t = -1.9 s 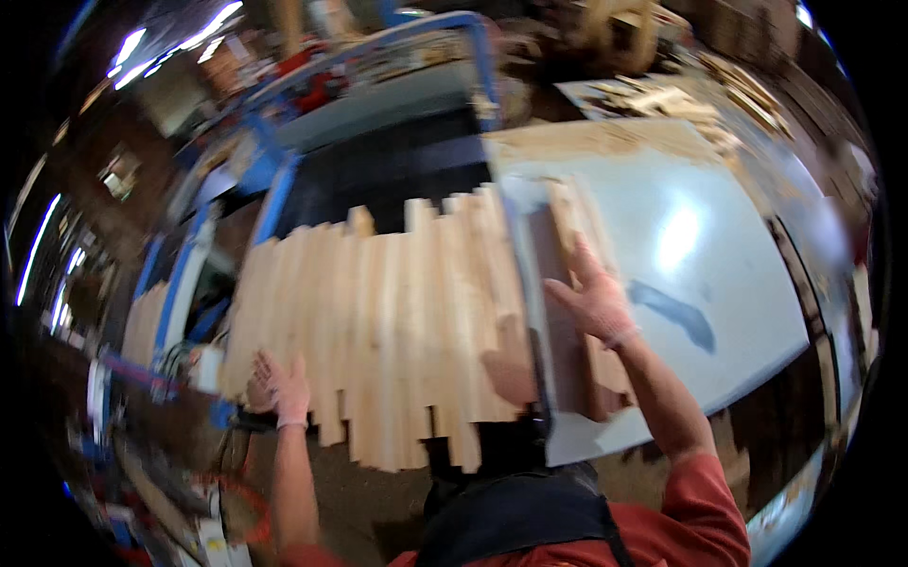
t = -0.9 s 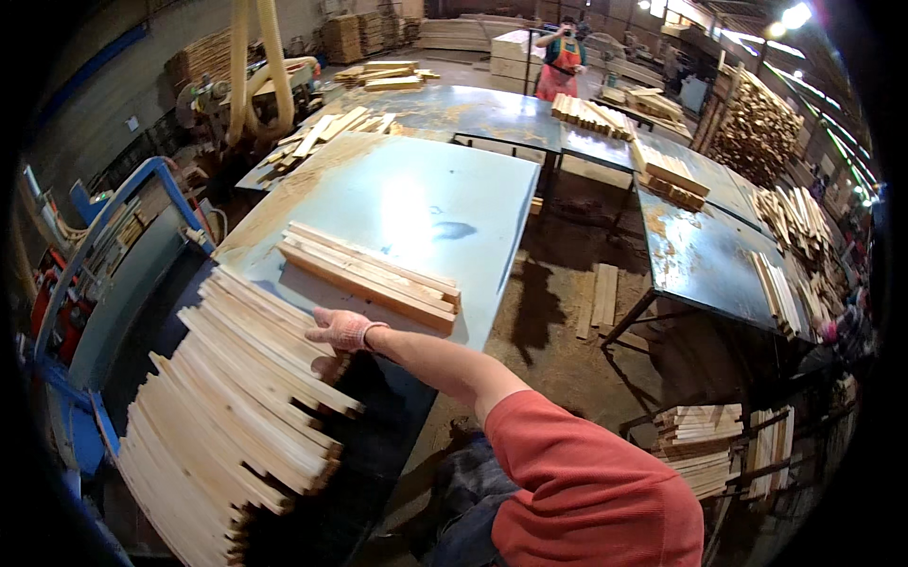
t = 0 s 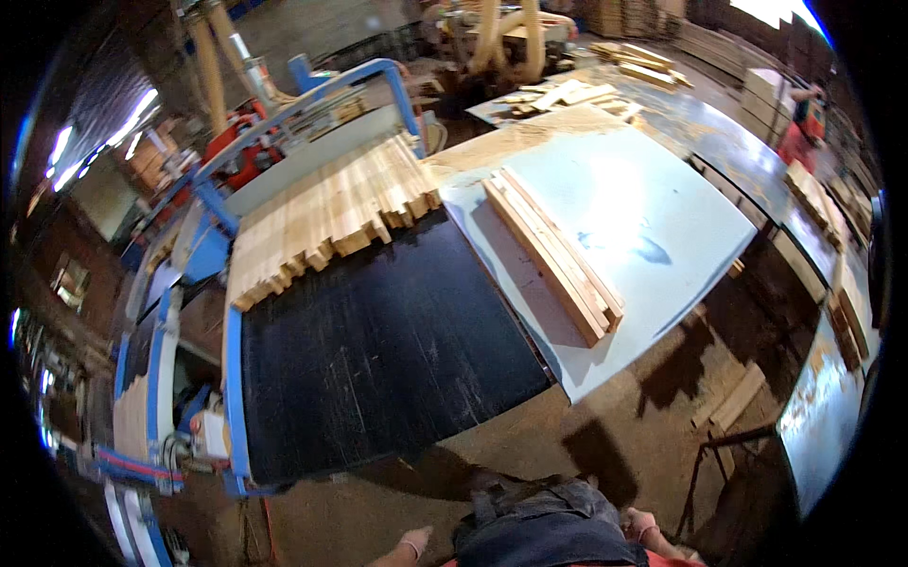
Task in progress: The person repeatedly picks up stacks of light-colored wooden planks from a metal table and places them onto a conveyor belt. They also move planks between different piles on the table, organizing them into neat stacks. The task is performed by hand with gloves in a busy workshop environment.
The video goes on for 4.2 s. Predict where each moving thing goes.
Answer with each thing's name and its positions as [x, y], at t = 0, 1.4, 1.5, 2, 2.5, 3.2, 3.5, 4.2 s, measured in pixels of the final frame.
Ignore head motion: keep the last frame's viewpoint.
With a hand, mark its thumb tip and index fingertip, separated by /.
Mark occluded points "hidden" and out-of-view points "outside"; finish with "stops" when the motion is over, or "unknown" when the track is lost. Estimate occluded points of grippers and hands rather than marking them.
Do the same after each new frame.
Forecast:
large bundle of wooden slats: [814, 198] [814, 198] [814, 198] [814, 198] [814, 198] [814, 198] [825, 217] [822, 212]
left hand: [438, 531]/[426, 532] [745, 295]/[740, 298] [758, 290]/[755, 292] [728, 281]/[727, 288] [767, 232]/[766, 235] [805, 208]/[793, 206] [812, 203]/[801, 200] [814, 210]/[803, 201]
right hand: [631, 511]/[626, 515] [742, 437]/[735, 443] [746, 422]/[739, 429] [795, 342]/[794, 346] [807, 276]/[804, 281] [844, 235]/[843, 242] [846, 262]/[849, 265] [845, 237]/[843, 248]

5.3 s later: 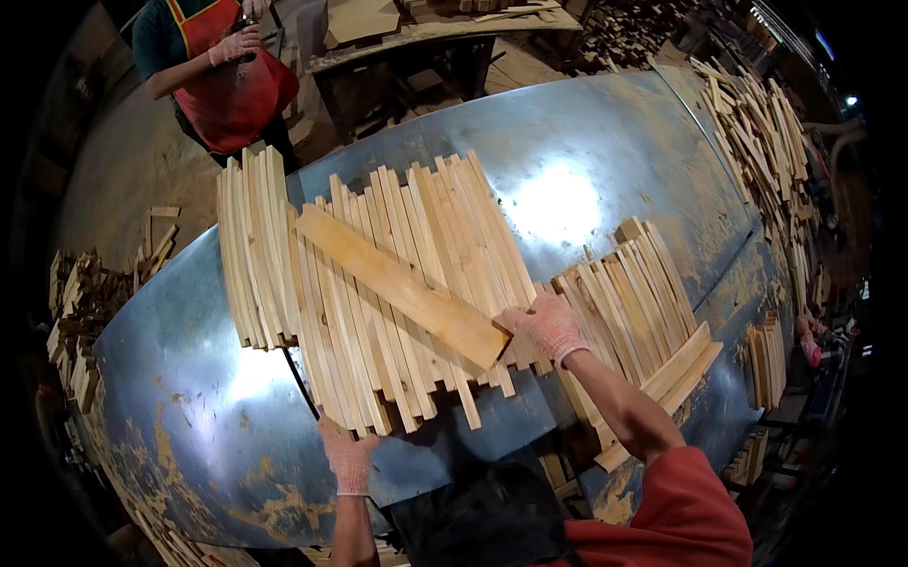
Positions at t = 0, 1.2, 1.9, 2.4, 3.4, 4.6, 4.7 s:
large bundle of wooden slats: [414, 291] [441, 425] [443, 425] [447, 426] [448, 439] [439, 437] [440, 440]
wide wooden plank: [403, 286] [422, 432] [420, 441] [433, 444] [434, 461] [464, 436] [463, 439]
left hand: [377, 434]/[331, 411] [377, 512]/[340, 495] [370, 508]/[366, 499] [358, 492]/[337, 481] [457, 480]/[449, 467] [366, 463]/[363, 448] [368, 467]/[365, 452]
right hand: [509, 317]/[539, 314] [493, 475]/[507, 446] [495, 493]/[499, 474] [489, 496]/[495, 478] [477, 500]/[463, 499] [545, 408]/[537, 391] [545, 408]/[536, 392]

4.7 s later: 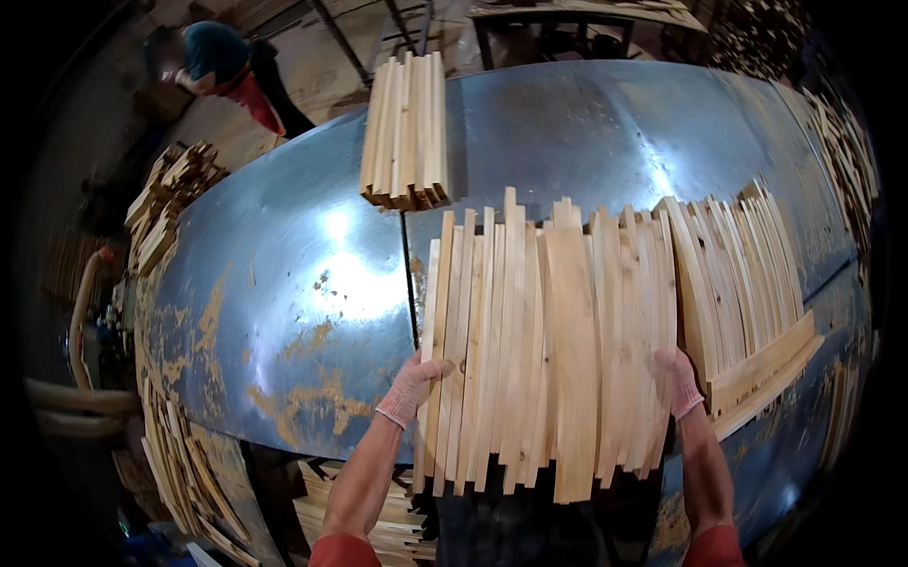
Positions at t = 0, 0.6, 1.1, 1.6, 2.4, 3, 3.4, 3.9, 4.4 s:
large bundle of wooden slats: [545, 347] [513, 461] outside outside outside hidden hidden hidden hidden
wide wooden plank: [572, 352] [558, 441] outside outside outside hidden hidden hidden hidden
left hand: [445, 366]/[446, 356] [421, 509]/[423, 489] outside unknown
right hand: [661, 352]/[652, 340] [645, 410]/[628, 390] [470, 547]/[446, 521] outside outside unknown

